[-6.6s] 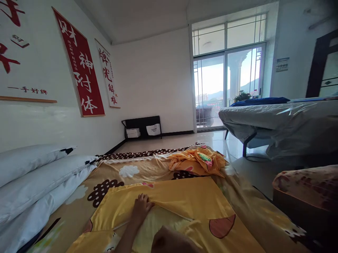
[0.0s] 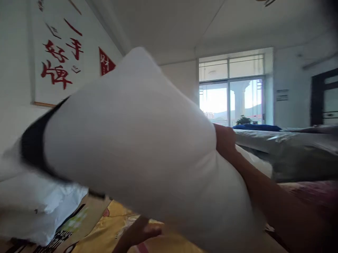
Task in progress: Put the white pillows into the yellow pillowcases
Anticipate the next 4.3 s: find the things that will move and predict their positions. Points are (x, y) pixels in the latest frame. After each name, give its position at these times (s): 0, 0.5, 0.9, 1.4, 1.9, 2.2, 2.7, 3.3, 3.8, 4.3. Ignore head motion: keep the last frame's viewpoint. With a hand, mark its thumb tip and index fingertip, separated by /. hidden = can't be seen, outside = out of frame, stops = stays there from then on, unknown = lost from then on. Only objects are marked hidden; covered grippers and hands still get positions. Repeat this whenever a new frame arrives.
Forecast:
white pillow: (153, 151) (173, 158) (184, 164) (194, 196) (186, 195) (190, 194) (205, 191) (217, 190) (205, 185) (197, 186)
right hand: (207, 133)/(205, 135) (200, 122)/(198, 126) (213, 128)/(212, 135) (170, 145)/(164, 148) (153, 169)/(155, 161) (156, 168)/(159, 161) (185, 213)/(176, 198) (197, 195)/(190, 186) (180, 175)/(176, 173) (166, 219)/(164, 193)

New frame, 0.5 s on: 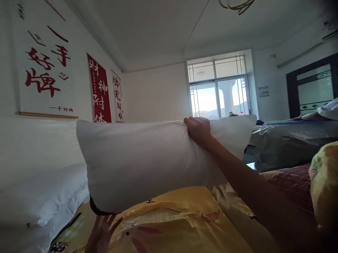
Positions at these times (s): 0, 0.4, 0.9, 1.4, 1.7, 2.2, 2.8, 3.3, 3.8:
white pillow: (166, 158) (177, 162) (188, 192) (181, 192) (184, 190) (196, 185) (207, 184) (198, 181) (191, 183)
left hand: (104, 216)/(112, 201) (122, 204)/(121, 198) (142, 220)/(141, 213) (138, 225)/(139, 211) (156, 202)/(153, 186) (154, 185)/(156, 181) (156, 191)/(156, 184) (163, 202)/(160, 209) (157, 196)/(158, 202)
right hand: (189, 122)/(187, 126) (201, 127)/(201, 133) (162, 146)/(158, 149) (148, 170)/(150, 162) (151, 169)/(154, 162) (178, 207)/(169, 195) (190, 191)/(183, 183) (174, 174)/(170, 172) (163, 218)/(161, 193)

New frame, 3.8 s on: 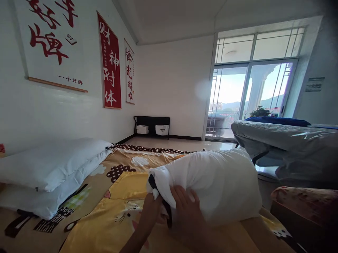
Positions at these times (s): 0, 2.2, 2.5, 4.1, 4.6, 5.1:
white pillow: (211, 186) (206, 197) (199, 188) (190, 179) (193, 197) hidden
yellow pillowcase with rabbit print: (129, 214) hidden (123, 190) hidden (133, 233) (128, 220)
right hand: (169, 216)/(170, 189) (152, 192)/(146, 191) (146, 205)/(142, 201) (156, 183)/(148, 178) (151, 203)/(147, 194) unknown

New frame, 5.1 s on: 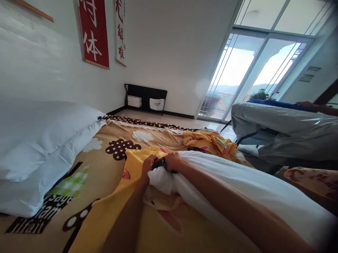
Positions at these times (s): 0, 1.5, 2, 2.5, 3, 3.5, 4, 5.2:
white pillow: hidden (254, 200) (262, 203) (276, 216) (272, 176) (266, 203) (247, 189) (293, 207)
yellow pillowcase with rabbit print: (151, 207) (158, 213) (155, 206) (156, 209) (171, 230) (162, 208) (159, 209) (177, 185)
left hand: (159, 160)/(159, 164) (181, 220)/(183, 198) (169, 206)/(173, 209) (205, 236)/(188, 224) (229, 220)/(222, 219) (220, 222)/(212, 223) (171, 179)/(170, 170) (208, 167)/(207, 161)

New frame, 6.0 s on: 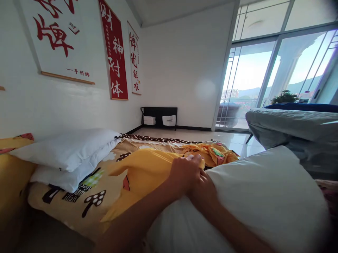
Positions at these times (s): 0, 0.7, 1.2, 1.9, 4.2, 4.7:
white pillow: (243, 204) (249, 194) (231, 188) (218, 185) (211, 182) (219, 179)
yellow pillowcase with rabbit print: (145, 179) (155, 140) (147, 163) (147, 169) (155, 171) (157, 174)
left hand: (198, 165)/(197, 163) (165, 167)/(169, 169) (147, 188)/(148, 190) (113, 157)/(112, 155) (130, 155)/(131, 156) (124, 148)/(126, 151)
right hand: (189, 179)/(185, 183) (199, 154)/(196, 159) (180, 170)/(182, 164) (155, 152)/(160, 155) (187, 153)/(192, 161) (188, 160)/(195, 167)

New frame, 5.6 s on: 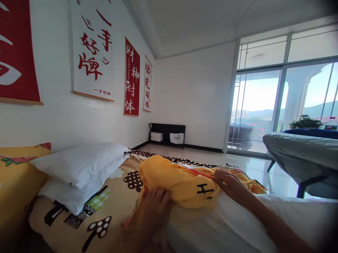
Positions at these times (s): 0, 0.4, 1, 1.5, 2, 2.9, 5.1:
white pillow: (248, 225) (249, 225) (262, 234) (277, 241) (271, 237) (262, 232) outside
yellow pillowcase with rabbit print: (174, 184) (173, 184) (168, 194) (163, 190) (167, 189) (167, 189) (163, 178)
left hand: (170, 201)/(170, 195) (163, 202)/(165, 202) (166, 222)/(166, 227) (190, 203)/(192, 184) (211, 198)/(212, 186) (161, 228)/(166, 227) (146, 148)/(138, 146)
right hand: (210, 177)/(213, 184) (220, 218)/(218, 192) (207, 196)/(208, 191) (203, 203)/(203, 194) unknown

